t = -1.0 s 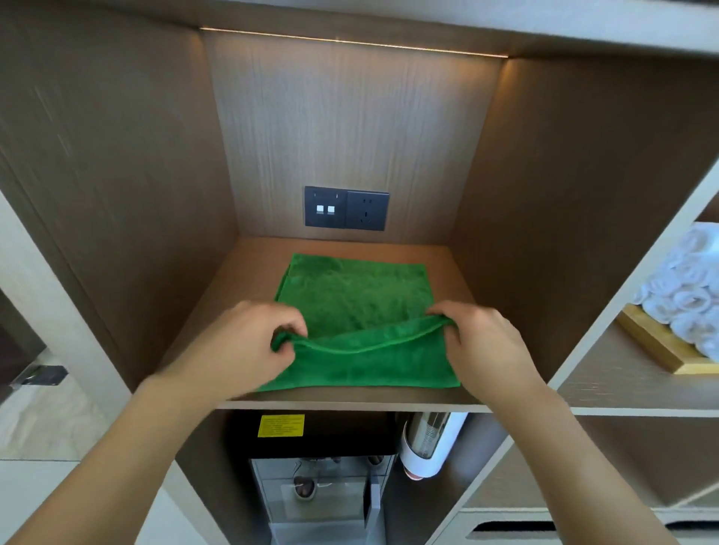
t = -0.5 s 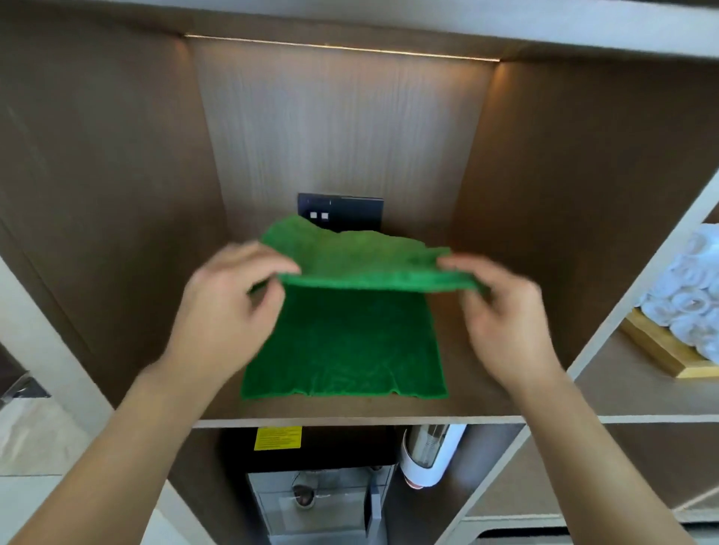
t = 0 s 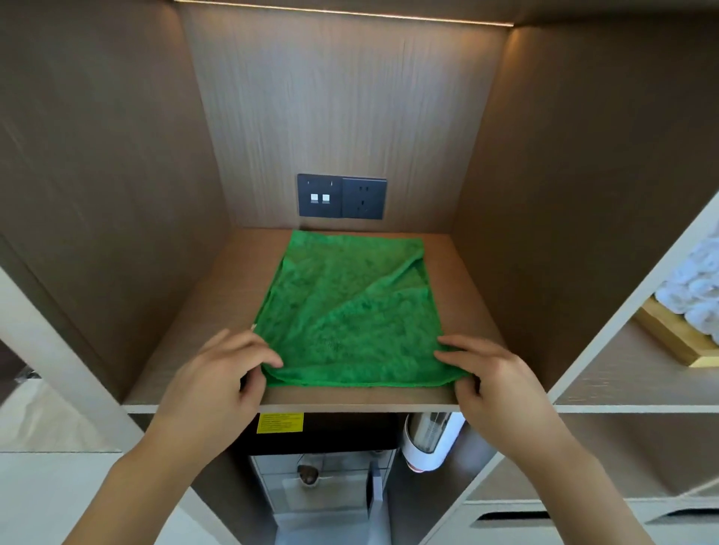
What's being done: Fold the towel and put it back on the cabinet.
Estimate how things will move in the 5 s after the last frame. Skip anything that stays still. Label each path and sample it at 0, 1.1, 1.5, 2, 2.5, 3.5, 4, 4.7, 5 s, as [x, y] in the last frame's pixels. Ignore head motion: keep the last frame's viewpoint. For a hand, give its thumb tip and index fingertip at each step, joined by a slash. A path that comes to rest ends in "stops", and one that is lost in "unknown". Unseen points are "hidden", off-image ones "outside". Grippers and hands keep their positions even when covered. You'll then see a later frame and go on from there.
green towel: [354, 311] [356, 345] [357, 345] [352, 348] [356, 348] [356, 378] [357, 380] [355, 390] [348, 398]
left hand: [249, 374]/[276, 370] [328, 339]/[319, 298] [299, 275]/[302, 265] [292, 268]/[303, 259] [289, 267]/[297, 257] [319, 371]/[311, 319] [328, 423]/[329, 375] [294, 403]/[299, 389] [260, 370]/[265, 348]
right hand: [471, 379]/[437, 357] [423, 285]/[416, 286] [421, 271]/[424, 264] [420, 273]/[419, 251] [439, 267]/[425, 258] [395, 370]/[385, 318] [393, 428]/[385, 365] [428, 398]/[420, 378] [450, 360]/[437, 350]

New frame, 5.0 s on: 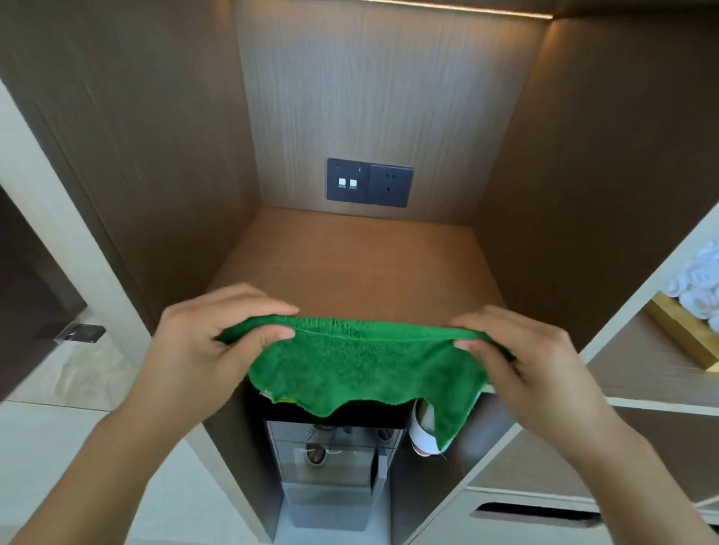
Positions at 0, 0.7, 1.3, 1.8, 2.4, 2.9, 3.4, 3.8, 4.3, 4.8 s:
green towel: [365, 360] [350, 312] [377, 344] [388, 357] [395, 373] [386, 315] [400, 292] [425, 259] [438, 241] [440, 237]
left hand: [289, 325]/[294, 307] [310, 306]/[327, 293] [355, 330]/[369, 311] [357, 375]/[359, 349] [337, 355]/[352, 334] [367, 344]/[377, 318] [360, 312]/[380, 305] [388, 270]/[410, 271] [408, 252]/[426, 250] [407, 246]/[426, 243]
right hand: [462, 335]/[451, 326] [378, 330]/[364, 306] [404, 332]/[394, 316] [428, 370]/[414, 341] [437, 374]/[435, 352] [397, 349]/[391, 323] [425, 323]/[409, 309] [461, 281]/[444, 266] [465, 268]/[457, 244] [449, 259]/[459, 238]

